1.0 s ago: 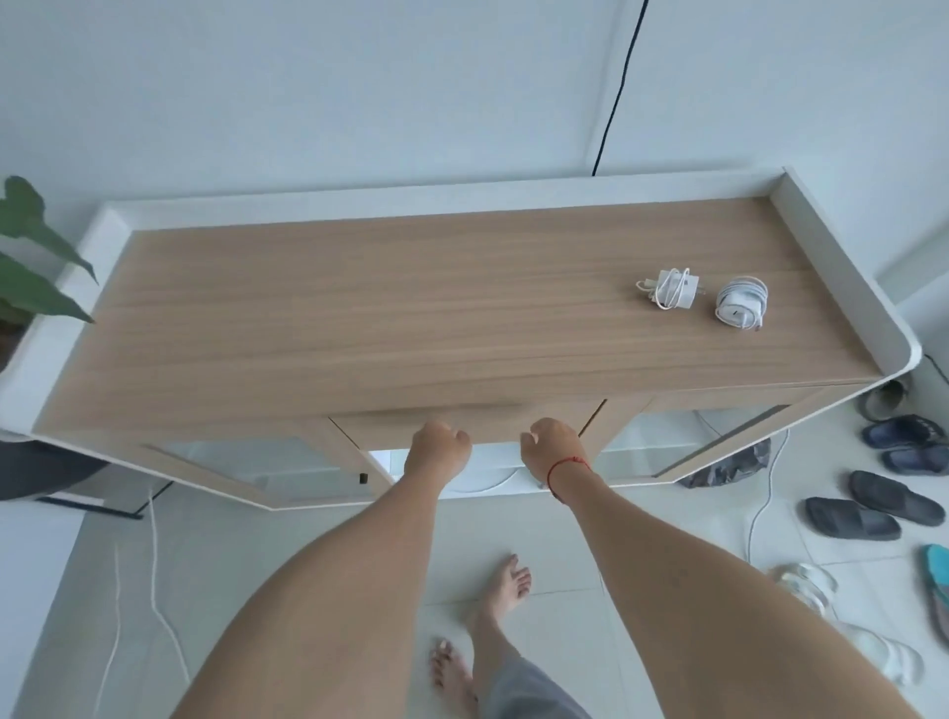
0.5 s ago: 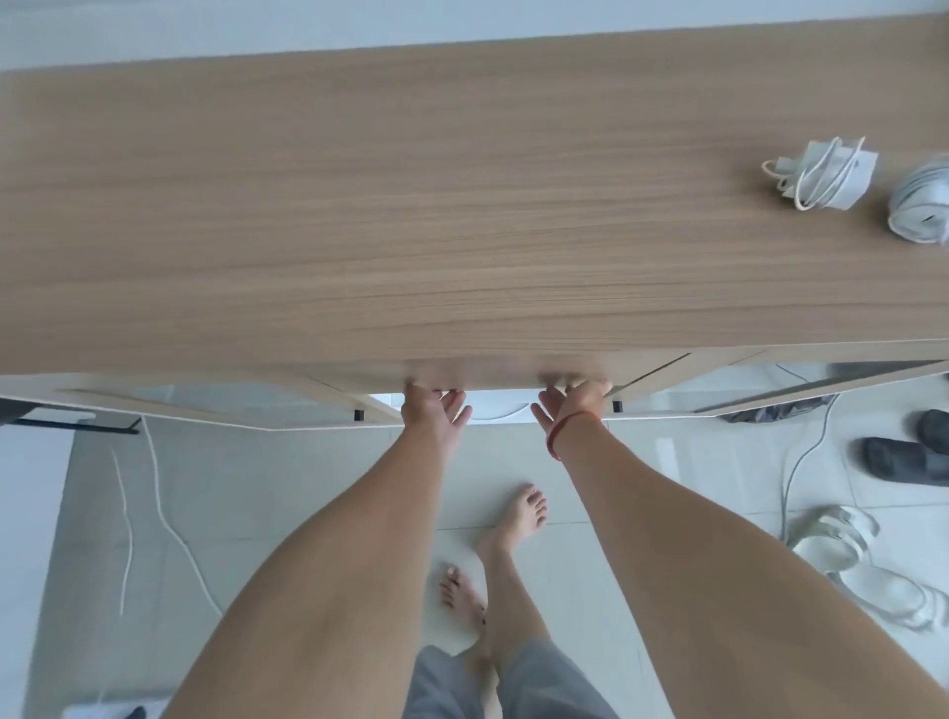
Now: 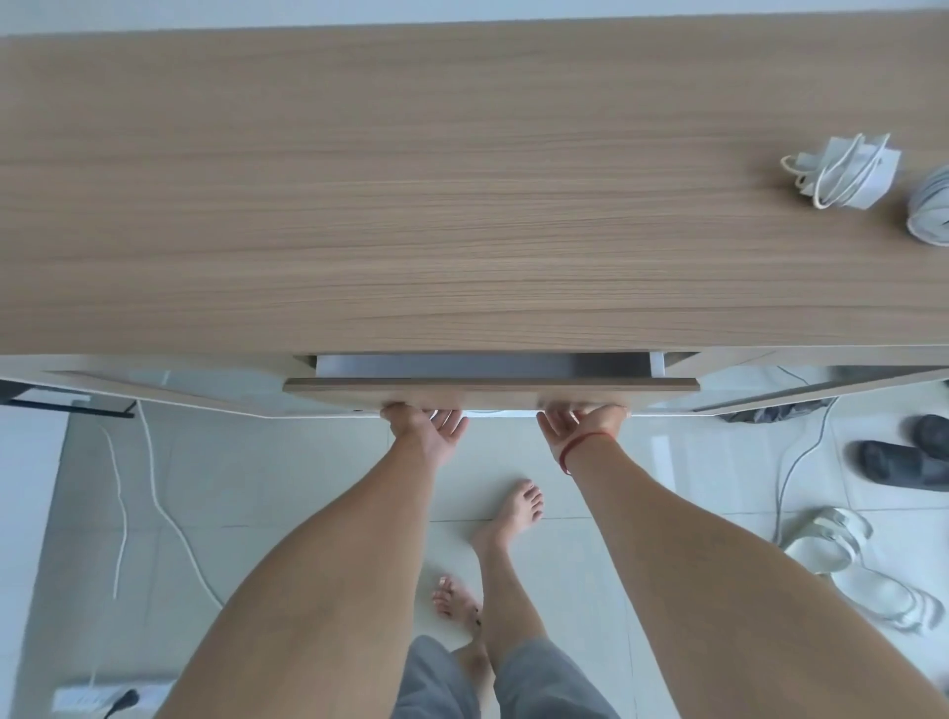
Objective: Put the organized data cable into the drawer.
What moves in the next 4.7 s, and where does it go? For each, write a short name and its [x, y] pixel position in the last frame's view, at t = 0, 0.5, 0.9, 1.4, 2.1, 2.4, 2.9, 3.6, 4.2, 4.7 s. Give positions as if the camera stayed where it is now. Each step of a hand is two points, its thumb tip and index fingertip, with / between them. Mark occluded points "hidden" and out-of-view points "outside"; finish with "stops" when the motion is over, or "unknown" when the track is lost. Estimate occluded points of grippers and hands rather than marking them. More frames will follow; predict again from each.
wood-front drawer with white interior: [491, 387] [497, 412] [494, 419] [573, 463] [573, 463] [573, 463] [573, 463] [573, 463] [573, 463] [496, 470]
white charger with wrapped cable: [848, 172] [848, 172] [848, 172] [848, 172] [889, 168] [874, 172] [723, 206] [458, 453] [461, 477] [467, 506]
coiled white data cable bundle: [931, 208] [931, 208] [931, 208] [931, 208] [938, 191] [924, 193] [828, 216] [537, 440] [526, 469] [545, 495]
left hand: [403, 401]/[442, 401] [365, 402]/[316, 384] [453, 473]/[436, 424] [685, 283]/[647, 235] [880, 225]/[899, 129] [856, 207]/[884, 144] [733, 242]/[729, 154] [463, 481]/[454, 431] [459, 504]/[461, 444] [488, 607]/[481, 555]
right hand: [620, 403]/[567, 398] [648, 402]/[661, 374] [554, 483]/[576, 427] [806, 269]/[822, 247] outside [937, 187]/outside [821, 230]/[832, 234] [519, 464]/[542, 438] [519, 495]/[533, 441] [550, 592]/[549, 552]

